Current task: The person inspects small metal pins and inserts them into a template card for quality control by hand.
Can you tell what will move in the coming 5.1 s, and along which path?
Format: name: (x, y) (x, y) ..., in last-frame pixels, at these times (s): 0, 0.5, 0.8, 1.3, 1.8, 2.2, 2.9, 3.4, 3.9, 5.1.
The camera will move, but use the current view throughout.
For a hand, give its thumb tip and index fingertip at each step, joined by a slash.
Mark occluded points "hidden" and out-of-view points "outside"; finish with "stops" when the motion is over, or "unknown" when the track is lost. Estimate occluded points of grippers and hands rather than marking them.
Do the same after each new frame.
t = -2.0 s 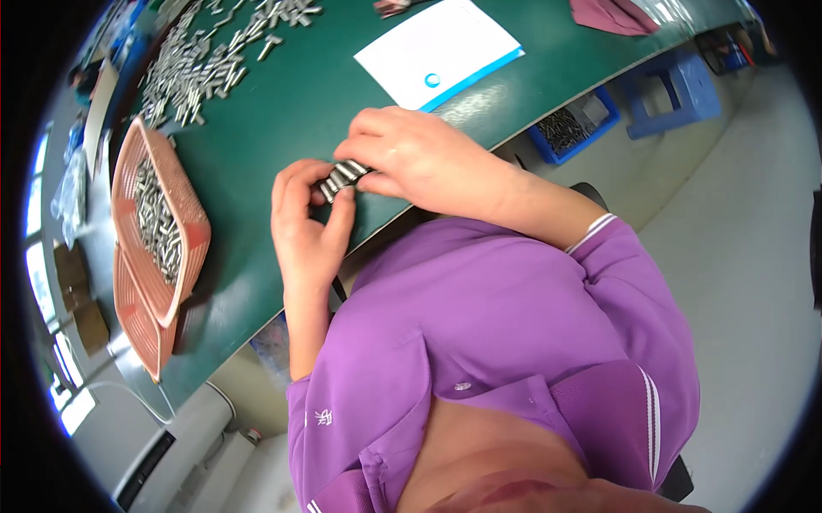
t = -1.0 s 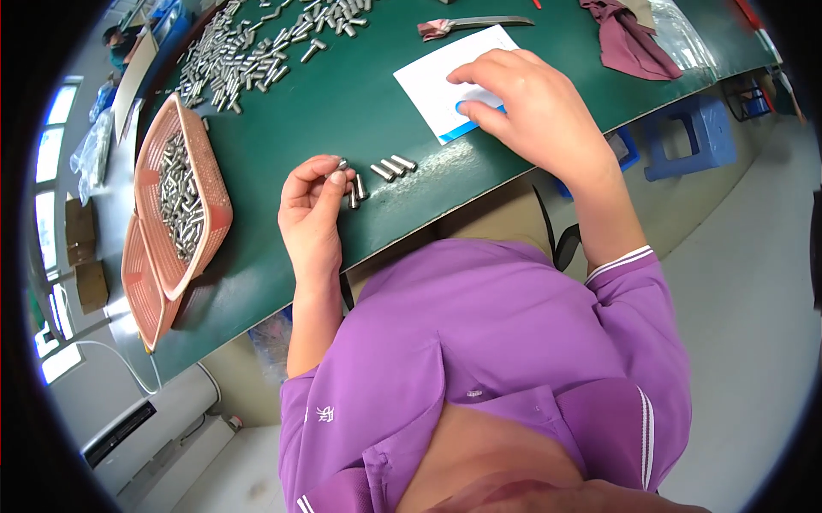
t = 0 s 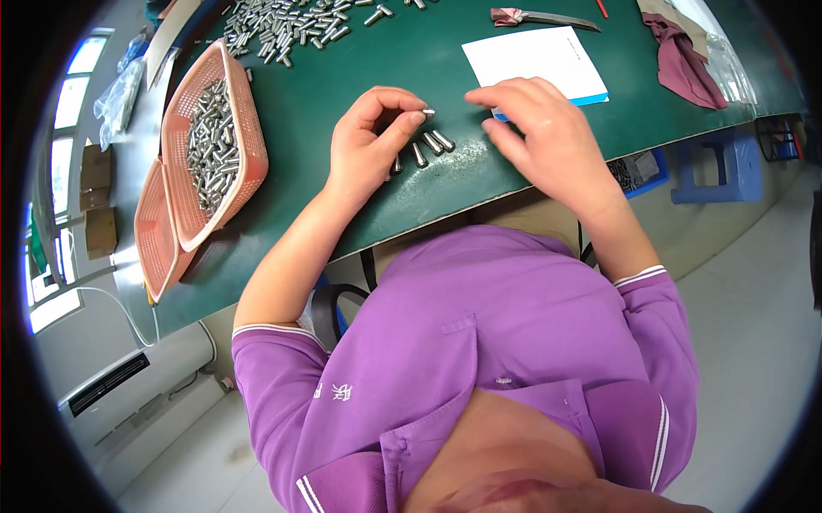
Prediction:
knife with cloth-wrapped handle: (539, 18) (539, 18) (539, 18) (539, 18) (506, 19) (542, 31) (522, 65) (519, 63) (521, 63) hidden
small metal pin: (425, 113) (475, 86) (466, 84) (474, 89) (480, 90) (475, 88) (475, 89) (474, 88) (473, 88) hidden
left hand: (421, 115)/(420, 107) (464, 95)/(461, 87) (450, 92)/(449, 86) (456, 92)/(456, 86) (465, 92)/(464, 83) (462, 94)/(462, 86) (462, 95)/(457, 90) (460, 96)/(455, 91) (458, 96)/(452, 92) (444, 92)/(446, 83)
right hand: (491, 131)/(477, 106) (495, 141)/(486, 122) (468, 142)/(464, 123) (440, 161)/(453, 146) (506, 18)/(506, 5) outside outside/(513, 25) outside/(528, 30) outside/(512, 21) (487, 13)/(501, 49)

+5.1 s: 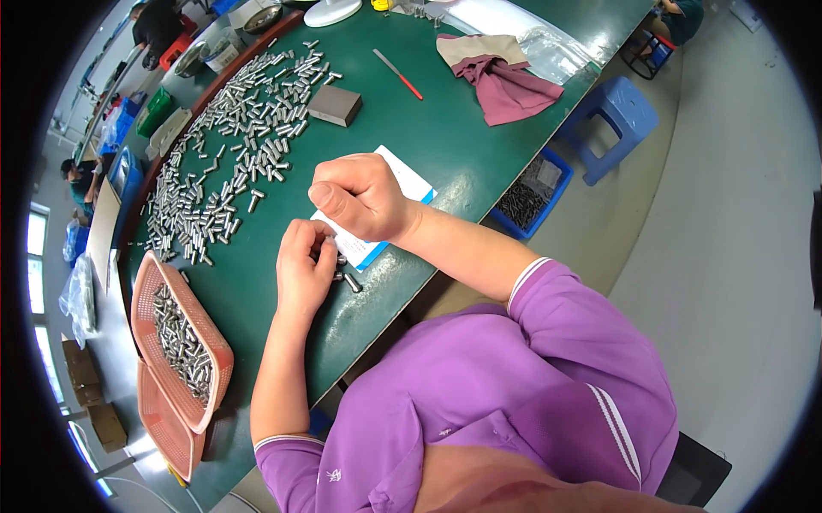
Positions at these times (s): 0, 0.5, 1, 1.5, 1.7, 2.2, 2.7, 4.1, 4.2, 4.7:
knife with cloth-wrapped handle: hidden (384, 164) (422, 188) (445, 224) (441, 227) (434, 237) stops
bunch of small metal pins: (345, 276) (345, 276) (345, 276) (338, 267) (341, 268) (337, 278) (334, 290) (337, 289) stops
small metal pin: (306, 310) (306, 310) (306, 310) (306, 310) (288, 301) (316, 319) (310, 328) hidden hidden hidden
left hand: (328, 242)/(326, 234) (326, 241)/(323, 225) (323, 235)/(320, 227) (292, 261)/(291, 250) (307, 293)/(299, 275) (330, 310)/(319, 299) (333, 312)/(319, 306) (333, 314)/(315, 281) (339, 312)/(322, 281) (352, 296)/(329, 281)
right hand: (306, 196)/(336, 207) (292, 218)/(321, 211) (329, 253)/(340, 237) (367, 287)/(343, 251) (362, 283)/(341, 253) (354, 282)/(342, 268) (354, 291)/(352, 278) (356, 286)/(343, 274) (357, 284)/(342, 273) (359, 279)/(342, 269)

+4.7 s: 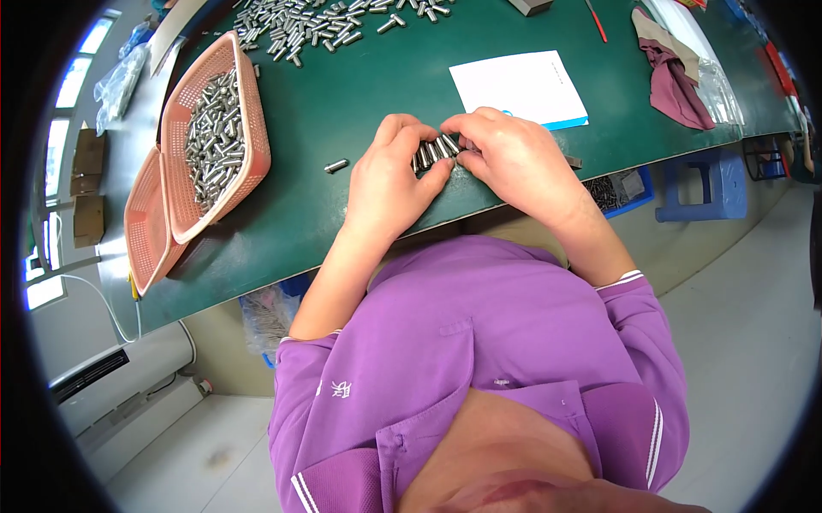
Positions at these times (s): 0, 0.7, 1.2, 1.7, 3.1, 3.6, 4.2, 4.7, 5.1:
knife with cloth-wrapped handle: (573, 163) (577, 164) (558, 122) (524, 63) (511, 63) (510, 70) (568, 63) (558, 61) (521, 78)
gray sanding block: (530, 5) (530, 5) (530, 5) (530, 5) (530, 5) (530, 5) (530, 5) (530, 5) outside
small metal pin: hidden (420, 128) (455, 94) (458, 100) (466, 104) (466, 103) (457, 92) (437, 70) (429, 65)
bunch of small metal pins: (438, 150) (444, 149) (455, 140) stops
left hand: (446, 167)/(429, 139) (429, 141)/(410, 118) (457, 101)/(454, 89) (455, 108)/(451, 98) (454, 109)/(443, 69) (454, 108)/(442, 69) (443, 91)/(425, 57) (436, 74)/(421, 49) (424, 64)/(425, 50)
right hand: (466, 154)/(455, 134) (466, 151)/(458, 135) (481, 104)/(493, 102) outside/(510, 26) outside/(510, 57) outside/(513, 50) (479, 92)/(487, 84) (452, 78)/(457, 66) outside

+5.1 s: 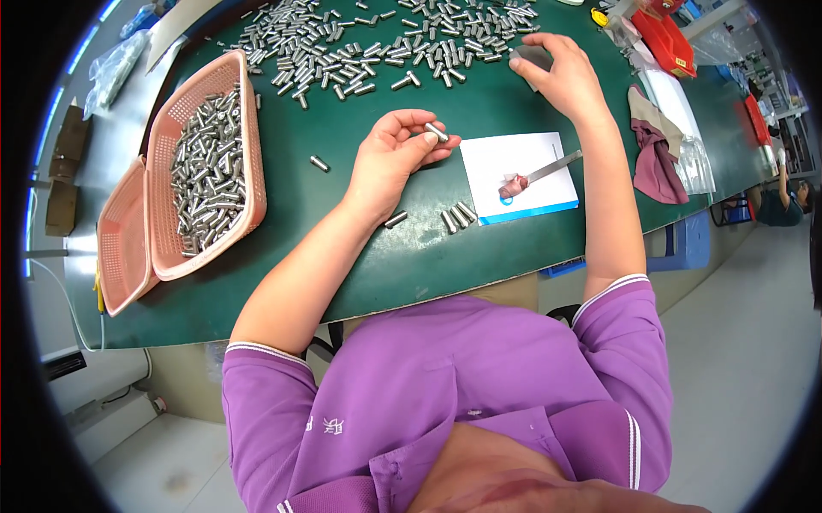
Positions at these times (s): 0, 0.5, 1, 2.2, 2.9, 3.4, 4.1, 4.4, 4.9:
gray sanding block: (532, 62) (525, 56) (441, 107) (464, 90) (436, 105) (452, 94) (423, 115) (464, 89) (450, 96)
right hand: (513, 68)/(524, 46) (530, 73)/(529, 46) (468, 129)/(443, 105) (486, 113)/(464, 95) (466, 121)/(441, 107) (474, 116)/(452, 98) (454, 128)/(429, 117) (483, 110)/(460, 93) (475, 116)/(451, 101)

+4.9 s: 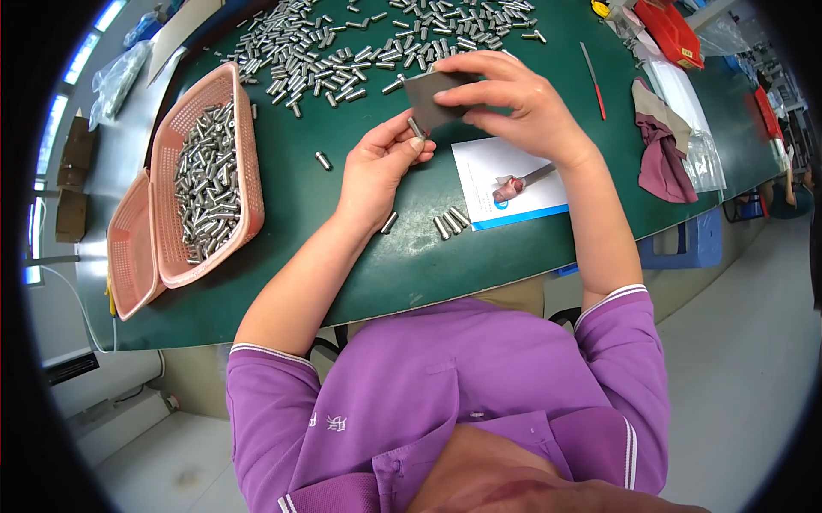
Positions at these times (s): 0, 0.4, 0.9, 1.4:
gray sanding block: (439, 99) (449, 91) (458, 80) (399, 124)
right hand: (469, 117)/(441, 103) (473, 111)/(446, 97) (486, 102)/(457, 81) (438, 134)/(409, 124)

